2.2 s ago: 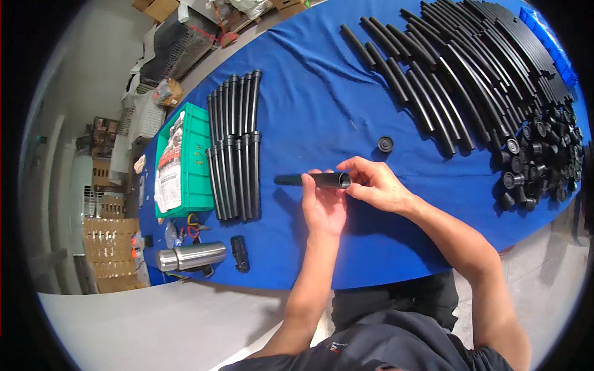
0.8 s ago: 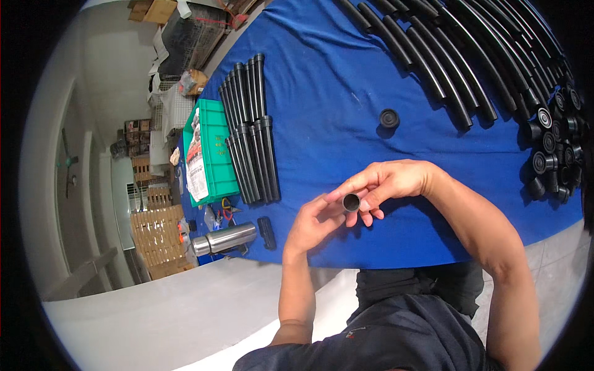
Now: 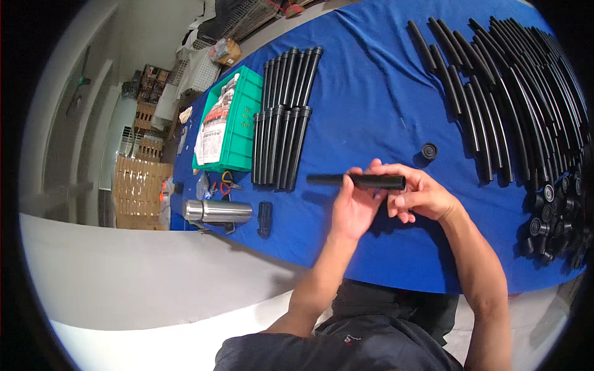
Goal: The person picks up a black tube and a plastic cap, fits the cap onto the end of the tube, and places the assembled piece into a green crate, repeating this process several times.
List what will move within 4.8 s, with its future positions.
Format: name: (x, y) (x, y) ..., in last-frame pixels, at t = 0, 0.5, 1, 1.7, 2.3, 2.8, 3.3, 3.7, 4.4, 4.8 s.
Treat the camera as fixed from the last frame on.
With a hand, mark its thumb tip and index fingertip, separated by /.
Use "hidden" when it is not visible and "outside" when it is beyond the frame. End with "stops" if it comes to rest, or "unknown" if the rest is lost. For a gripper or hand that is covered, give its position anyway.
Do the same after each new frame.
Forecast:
black plastic tube: (356, 181) (355, 146) (358, 147) (374, 138) (375, 140) (379, 134) (383, 140) (382, 140) stops
black plastic end cap: (429, 151) (431, 152) (433, 153) (433, 151) (431, 153) (434, 166) (436, 166) (434, 165) (424, 170) (426, 163)
left hand: (344, 177)/(359, 169) (364, 146)/(359, 131) (365, 145)/(368, 136) (389, 137)/(386, 129) (393, 138)/(389, 133) (389, 130)/(389, 130) (384, 131)/(387, 133) (383, 129)/(386, 132) (370, 129)/(376, 132) (373, 130)/(380, 132)
right hand: (397, 204)/(376, 173) (426, 161)/(425, 134) (431, 160)/(436, 136) (430, 152)/(425, 141) (426, 157)/(425, 145) (417, 171)/(422, 154) (421, 167)/(424, 157) (419, 170)/(422, 159) (414, 174)/(419, 155) (419, 169)/(422, 152)

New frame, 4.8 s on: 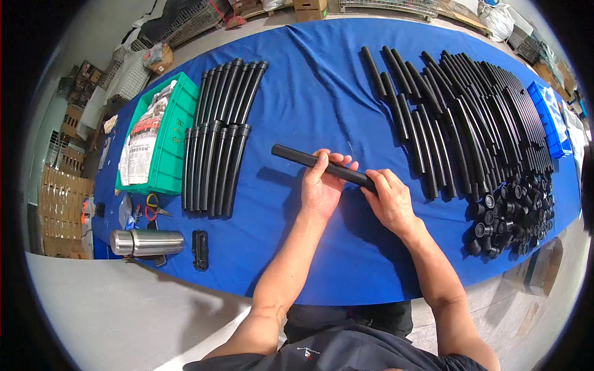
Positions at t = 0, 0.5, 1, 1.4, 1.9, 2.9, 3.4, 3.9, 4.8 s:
black plastic end cap: (372, 185) (374, 188) (376, 188) (381, 186) stops
left hand: (320, 153)/(327, 155) (320, 151)/(328, 153) (328, 150)/(335, 158) (331, 151)/(334, 157) (332, 155)/(332, 154) stops

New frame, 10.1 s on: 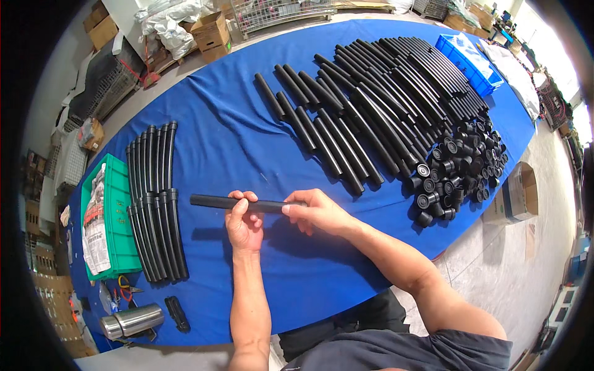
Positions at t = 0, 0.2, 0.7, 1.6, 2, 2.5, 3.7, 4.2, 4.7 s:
right hand: (285, 211)/(284, 210) (284, 211)/(285, 214) (285, 210)/(285, 203) (285, 212)/(285, 205) (285, 211)/(287, 208) (284, 211)/(286, 210) (286, 216)/(287, 203) (287, 214)/(288, 200) (292, 207)/(292, 199)

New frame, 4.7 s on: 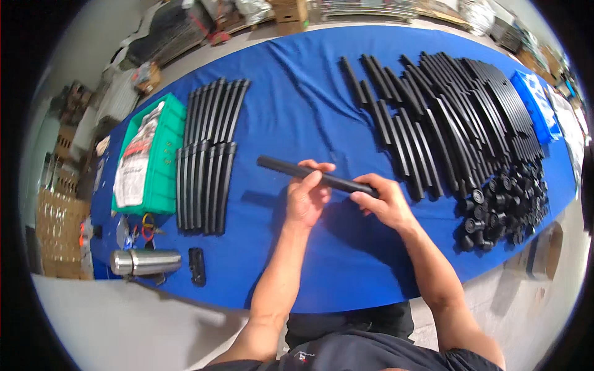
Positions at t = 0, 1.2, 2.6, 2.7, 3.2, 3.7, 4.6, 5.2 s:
right hand: (355, 193)/(356, 185) (357, 196)/(356, 195) (354, 197)/(355, 184) (354, 198)/(357, 185) (353, 197)/(355, 189) (354, 200)/(354, 197) (352, 200)/(355, 189) (353, 199)/(356, 189)

